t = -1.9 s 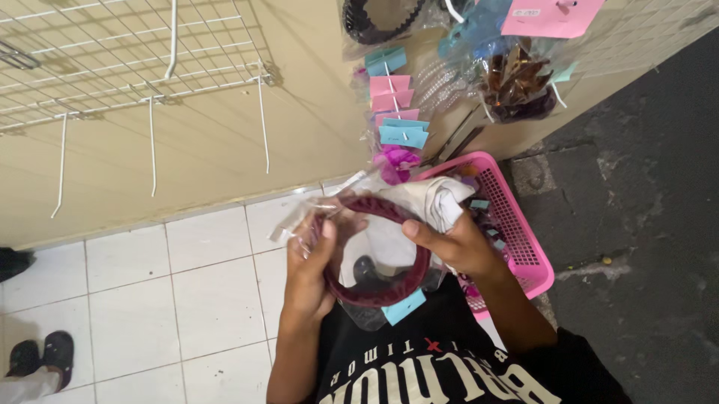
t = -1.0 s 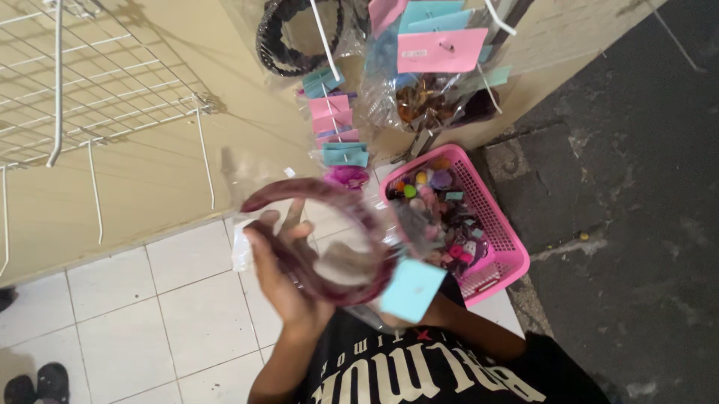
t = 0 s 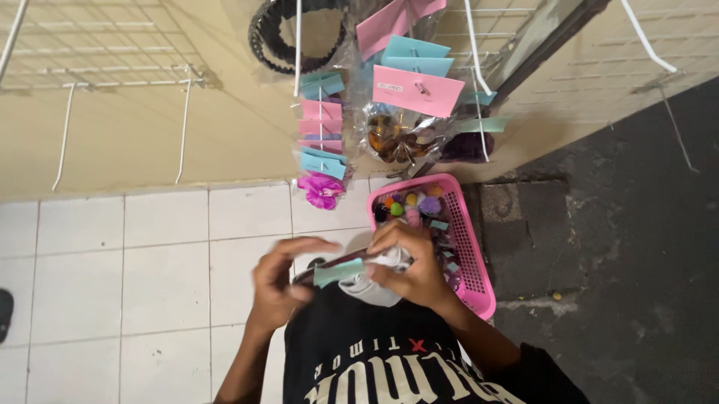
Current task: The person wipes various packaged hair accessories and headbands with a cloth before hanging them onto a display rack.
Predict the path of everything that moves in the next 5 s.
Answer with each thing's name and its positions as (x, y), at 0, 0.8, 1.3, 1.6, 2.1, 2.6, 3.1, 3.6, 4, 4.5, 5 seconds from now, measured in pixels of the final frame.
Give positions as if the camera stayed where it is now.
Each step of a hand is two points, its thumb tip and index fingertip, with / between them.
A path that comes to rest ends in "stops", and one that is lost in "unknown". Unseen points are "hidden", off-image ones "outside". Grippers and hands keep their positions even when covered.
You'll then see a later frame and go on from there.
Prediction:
maroon headband in clear bag with blue tag: (335, 269) (299, 143) (276, 86) (269, 46) (266, 16) (298, 19) (312, 14) stops
white cloth: (376, 281) (302, 188) (262, 145) (260, 110) (251, 86) (242, 151) (286, 239) (417, 264) (437, 340) (387, 383) (386, 345)
left hand: (284, 275)/(297, 228) (265, 88)/(269, 116) (247, 28)/(229, 62) outside outside outside (294, 40)/outside (355, 166)/(338, 141) (410, 285)/(425, 320) (381, 376)/(379, 371) (362, 352)/(362, 348)
right hand: (366, 276)/(374, 259) (303, 192)/(317, 115) (242, 154)/(277, 58) (235, 116)/(261, 15) (233, 88)/outside (246, 149)/(273, 78) (283, 238)/(279, 202) (408, 275)/(412, 247) (433, 356)/(440, 329) (392, 390)/(410, 384) (396, 334)/(394, 332)

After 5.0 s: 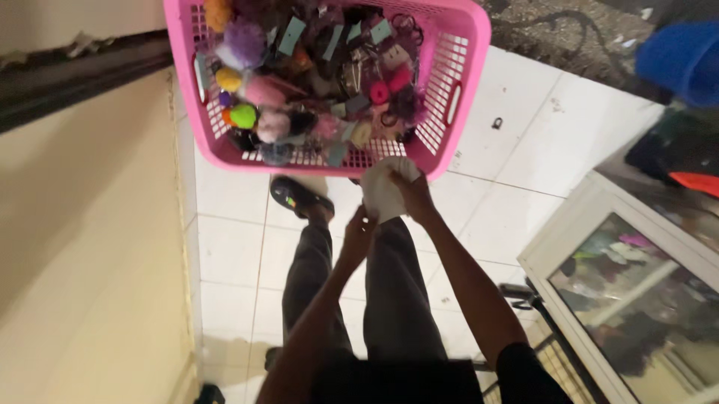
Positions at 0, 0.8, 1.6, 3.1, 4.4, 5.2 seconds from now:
white cloth: (386, 189) (356, 129) (384, 223) outside outside outside
purple ruffled headband in clear bag with blue tag: hidden (326, 79) (360, 108) outside outside outside
left hand: (375, 214)/(373, 207) (336, 139)/(335, 118) (336, 143)/(338, 135) outside outside outside
right hand: (384, 166)/(384, 159) (355, 102)/(350, 75) (372, 205)/(390, 171) unknown

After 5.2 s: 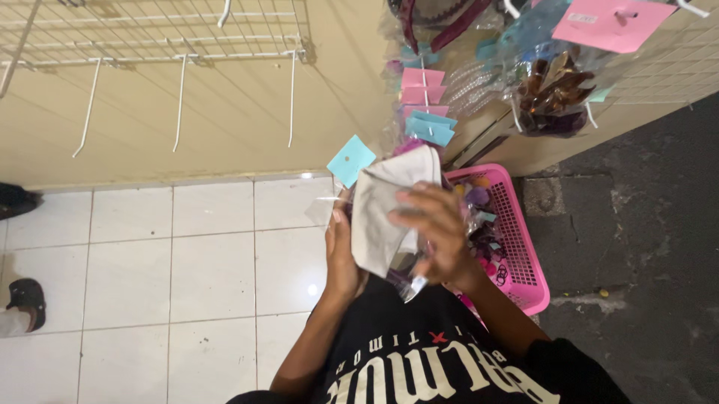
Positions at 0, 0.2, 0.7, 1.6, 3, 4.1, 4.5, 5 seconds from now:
white cloth: (389, 208) (391, 196) (385, 201) (409, 186) (388, 212) (419, 179) (479, 213) (469, 231)
purple ruffled headband in clear bag with blue tag: (376, 219) (381, 211) (367, 201) (383, 219) (370, 231) (389, 201) (471, 200) (482, 192)
left hand: (337, 208)/(358, 182) (344, 202)/(357, 175) (327, 204)/(339, 180) (335, 204)/(360, 179) (337, 218)/(355, 193) (360, 219)/(362, 187) (459, 258)/(445, 200) (475, 253)/(452, 202)
right hand: (395, 260)/(392, 205) (386, 206)/(408, 161) (391, 206)/(403, 193) (417, 162)/(431, 138) (375, 241)/(376, 203) (385, 241)/(379, 231) (440, 233)/(452, 202) (492, 190)/(478, 149)

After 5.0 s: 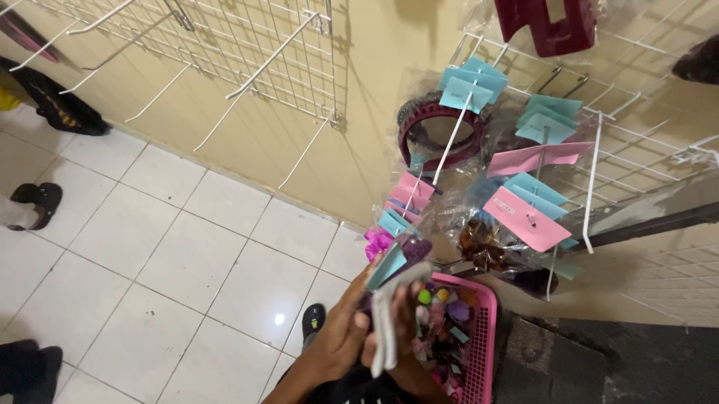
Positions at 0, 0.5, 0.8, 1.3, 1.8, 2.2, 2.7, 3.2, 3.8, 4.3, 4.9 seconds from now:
white cloth: (389, 314) (388, 267) (335, 292) (403, 248) (389, 252) (368, 274) (345, 300) (360, 304) (422, 294) (361, 312) (375, 307)
purple ruffled headband in clear bag with blue tag: (395, 275) (372, 267) (338, 222) (337, 239) (298, 218) (344, 254) (353, 287) (369, 273) (366, 280) (367, 273) (350, 269)
left hand: (361, 319)/(373, 273) (338, 286)/(352, 256) (268, 243)/(302, 206) (288, 252)/(308, 223) (241, 245)/(263, 207) (355, 316)/(333, 231) (335, 253)/(356, 241) (355, 302)/(371, 256) (356, 310)/(372, 263) (320, 307)/(352, 250) (317, 305)/(334, 247)
right hand: (420, 287)/(430, 250) (384, 278)/(414, 248) (324, 307)/(319, 292) (401, 248)/(435, 231) (380, 264)/(391, 237) (354, 264)/(364, 235) (404, 302)/(366, 288) (376, 313)/(392, 294) (404, 310)/(429, 284) (322, 323)/(343, 320) (356, 332)/(372, 323)

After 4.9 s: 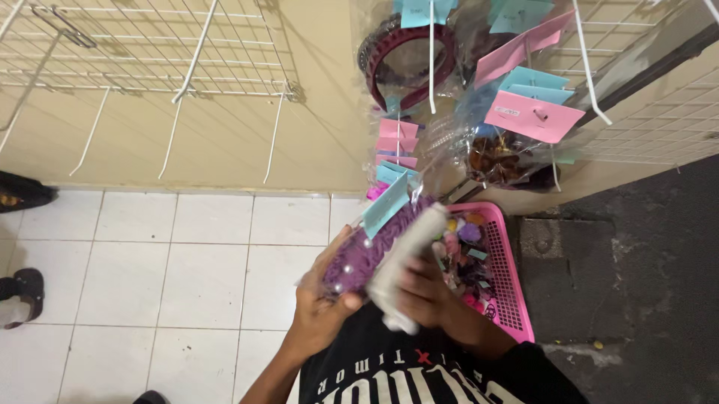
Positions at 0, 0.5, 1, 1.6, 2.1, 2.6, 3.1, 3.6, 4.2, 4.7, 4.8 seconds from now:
white cloth: (404, 267) (385, 251) (419, 220) (399, 219) (381, 217) (365, 266) (408, 266) (397, 263) (411, 270) (413, 250) (416, 249)
purple ruffled headband in clear bag with blue tag: (373, 249) (319, 236) (340, 228) (311, 231) (354, 266) (331, 227) (305, 245) (295, 229) (298, 235) (337, 261) (343, 259)
left hand: (359, 301)/(344, 231) (273, 293)/(287, 220) (316, 286)/(307, 219) (307, 283)/(288, 204) (363, 295)/(359, 241) (330, 274)/(295, 206) (254, 281)/(247, 205) (220, 232)/(230, 194) (213, 244)/(238, 217) (278, 256)/(308, 241) (293, 252)/(315, 236)
right hand: (395, 297)/(410, 285) (377, 261)/(382, 250) (415, 233)/(424, 197) (392, 241)/(391, 211) (382, 277)/(372, 226) (358, 305)/(355, 285) (395, 244)/(393, 235) (395, 241)/(395, 241) (394, 246)/(398, 215) (398, 227)/(396, 221) (404, 229)/(402, 223)

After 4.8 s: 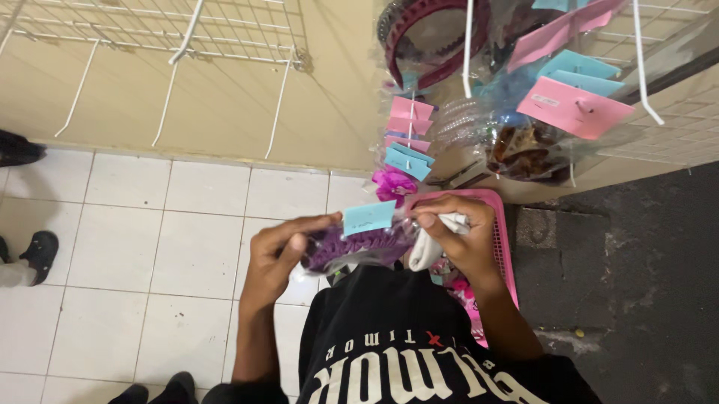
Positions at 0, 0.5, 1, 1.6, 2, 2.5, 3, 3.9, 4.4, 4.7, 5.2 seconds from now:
white cloth: (433, 238) (507, 193) (517, 157) (468, 182) (407, 111) (419, 92) (376, 169) (415, 323) (417, 354) (419, 312) (404, 311)
purple ruffled headband in clear bag with blue tag: (359, 245) (442, 184) (436, 129) (420, 61) (429, 33) (434, 23) (434, 24) hidden hidden hidden hidden
left hand: (308, 235)/(330, 218) (423, 144)/(425, 145) (419, 76)/(419, 77) (416, 34)/(417, 27) (402, 19)/(403, 1) outside (423, 7)/outside (385, 269)/(390, 264) (323, 316)/(322, 312) (350, 299)/(349, 296) (412, 276)/(414, 265)
right hand: (422, 217)/(419, 210) (515, 155)/(512, 158) (512, 114)/(528, 117) (467, 149)/(525, 137) (378, 102)/(432, 48) (394, 77)/(477, 22) (383, 164)/(388, 136) (430, 323)/(428, 316) (423, 333)/(421, 345) (418, 301)/(424, 297) (417, 302)/(416, 300)

